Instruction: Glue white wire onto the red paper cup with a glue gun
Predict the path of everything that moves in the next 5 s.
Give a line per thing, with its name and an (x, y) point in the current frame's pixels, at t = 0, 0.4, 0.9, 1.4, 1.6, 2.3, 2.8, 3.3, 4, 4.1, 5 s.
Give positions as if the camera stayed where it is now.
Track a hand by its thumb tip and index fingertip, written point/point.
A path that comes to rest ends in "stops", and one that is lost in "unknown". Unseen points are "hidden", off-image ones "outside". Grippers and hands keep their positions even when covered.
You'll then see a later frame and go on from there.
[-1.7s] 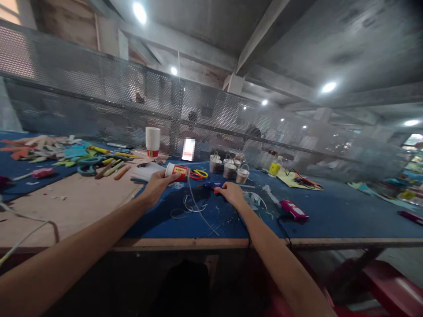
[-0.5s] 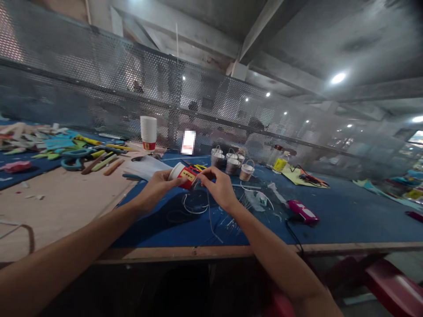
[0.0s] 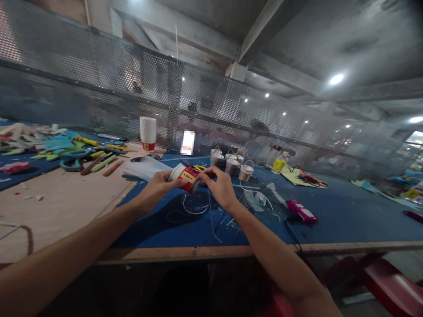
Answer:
right hand: (201, 173)/(202, 176) (201, 173)/(202, 176) (201, 174)/(202, 176) (202, 173)/(202, 177) (202, 174)/(202, 177) (200, 175)/(202, 179) (201, 173)/(202, 179) (197, 177)/(196, 176) (195, 181)/(197, 172) (195, 183)/(197, 176) (199, 177)/(200, 177)

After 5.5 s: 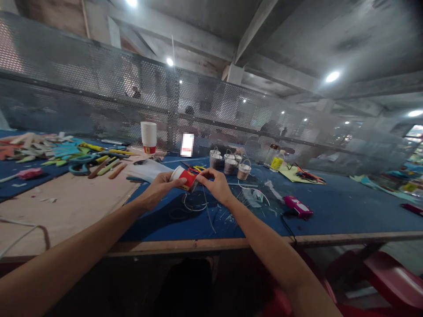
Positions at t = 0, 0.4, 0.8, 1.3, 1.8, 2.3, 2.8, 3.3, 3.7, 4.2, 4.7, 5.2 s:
red and white paper cup: (185, 178) (185, 181) (181, 174) (180, 171) (179, 169) (189, 163) (184, 164) stops
blue glue gun: hidden hidden hidden (219, 187) (220, 180) (224, 155) (217, 169) (213, 174) (211, 176) stops
white wire: (206, 200) (205, 201) (200, 198) (199, 197) (198, 196) (200, 193) (198, 195) stops
right hand: (198, 177)/(199, 178) (197, 179)/(198, 180) (197, 176)/(196, 181) (224, 186)/(231, 191) (222, 185)/(230, 191) (223, 165)/(225, 164) (213, 175)/(211, 174) (208, 179)/(208, 180) (207, 181)/(211, 185) stops

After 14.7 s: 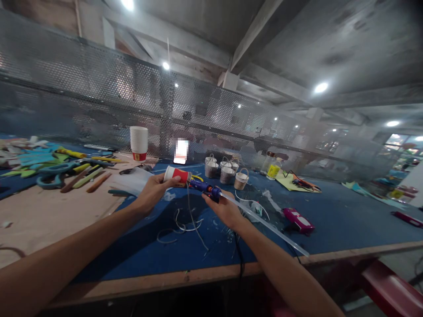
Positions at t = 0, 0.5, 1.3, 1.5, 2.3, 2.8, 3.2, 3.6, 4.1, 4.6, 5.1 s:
red and white paper cup: (177, 176) (177, 177) (176, 176) (177, 177) (176, 177) (181, 179) (185, 185) stops
blue glue gun: (209, 190) (209, 190) (221, 179) (220, 187) (214, 201) stops
white wire: (190, 212) (190, 212) (191, 211) (192, 212) (191, 211) (201, 212) (204, 210) stops
left hand: (183, 177)/(184, 179) (183, 178)/(184, 179) (181, 177)/(182, 178) (181, 176)/(182, 178) (181, 176)/(182, 178) (184, 180)/(187, 181) (190, 187)/(190, 189) (190, 187)/(191, 191) stops
right hand: (204, 196)/(207, 197) (204, 196)/(207, 196) (214, 185)/(217, 193) (214, 189)/(214, 196) (213, 188)/(214, 190) (194, 188)/(194, 192) (197, 186)/(198, 187) (198, 184)/(200, 185) stops

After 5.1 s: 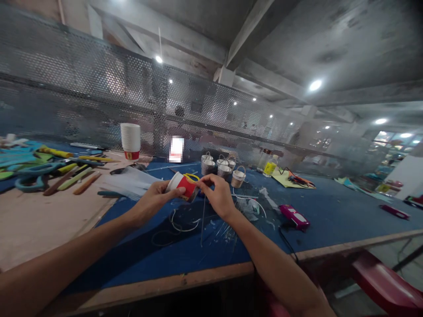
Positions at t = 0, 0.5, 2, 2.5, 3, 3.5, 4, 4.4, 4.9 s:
red and white paper cup: (182, 187) (183, 187) (183, 188) (183, 188) (183, 189) (183, 189) (182, 182) (182, 183) (175, 177)
white wire: (204, 210) (204, 209) (202, 203) (203, 202) (201, 205) (202, 206) (201, 202) (198, 201) (190, 193)
left hand: (187, 189)/(189, 191) (188, 189)/(190, 190) (187, 189)/(190, 190) (187, 191)/(190, 192) (188, 192)/(189, 194) (188, 193)/(189, 194) (185, 187)/(187, 188) (182, 184)/(185, 184) (179, 180)/(181, 179)
right hand: (196, 182)/(199, 184) (198, 181)/(200, 184) (200, 181)/(201, 184) (199, 181)/(201, 184) (197, 183)/(200, 187) (197, 183)/(200, 186) (194, 186)/(195, 176) (189, 195)/(193, 177) (208, 180)/(210, 180)

